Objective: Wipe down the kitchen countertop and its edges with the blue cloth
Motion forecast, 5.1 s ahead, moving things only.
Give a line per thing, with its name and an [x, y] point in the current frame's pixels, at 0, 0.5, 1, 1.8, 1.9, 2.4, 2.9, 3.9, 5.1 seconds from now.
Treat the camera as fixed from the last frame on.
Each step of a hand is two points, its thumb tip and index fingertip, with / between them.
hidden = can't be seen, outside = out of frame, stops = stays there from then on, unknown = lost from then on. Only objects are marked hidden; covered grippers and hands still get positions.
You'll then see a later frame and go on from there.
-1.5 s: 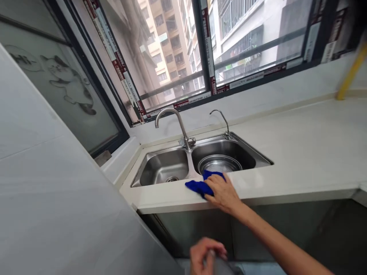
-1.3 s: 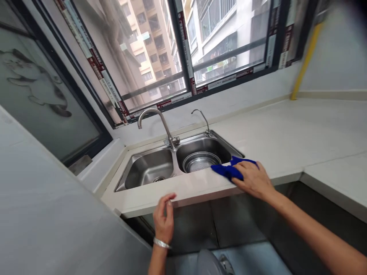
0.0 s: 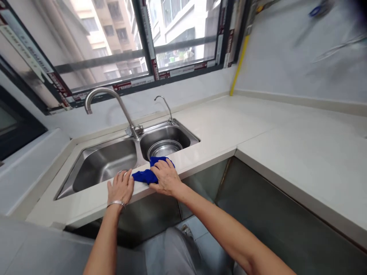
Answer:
blue cloth: [153, 170] [243, 139] [266, 140] [183, 162] [201, 150] [285, 170] outside [211, 119] [203, 138]
left hand: [131, 177]/[131, 170] [118, 171]/[121, 162] [119, 155]/[129, 145] [159, 158]/[162, 155] [160, 159]/[161, 155] [161, 160]/[162, 155] [169, 161]/[163, 154] [181, 151]/[181, 152] [180, 153]/[181, 152]
right hand: [150, 185]/[151, 172] [239, 144]/[246, 139] [255, 144]/[263, 141] [179, 174]/[182, 163] [196, 160]/[199, 154] [292, 178]/[283, 166] outside [204, 121]/[209, 119] [202, 139]/[195, 135]

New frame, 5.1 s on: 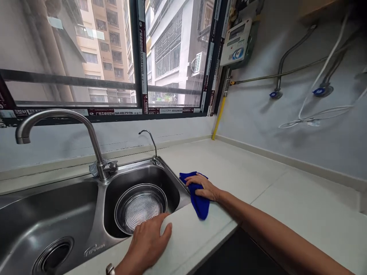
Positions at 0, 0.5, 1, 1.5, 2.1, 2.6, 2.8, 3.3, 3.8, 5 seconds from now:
blue cloth: [197, 192] [177, 168] [189, 189] [182, 186] [167, 163] [177, 175] [183, 192] outside outside outside
left hand: [169, 224]/[169, 216] [169, 222]/[168, 215] [170, 224]/[171, 219] [169, 225]/[169, 216] [172, 229]/[172, 224] [171, 226]/[170, 223] [169, 227]/[168, 228] [173, 227]/[169, 224] [177, 224]/[170, 217] [178, 224]/[170, 218]
right hand: [196, 194]/[186, 187] [173, 169]/[171, 164] [190, 198]/[183, 192] [181, 190]/[175, 184] [160, 175]/[161, 166] [172, 190]/[171, 179] [183, 197]/[185, 192] outside outside outside

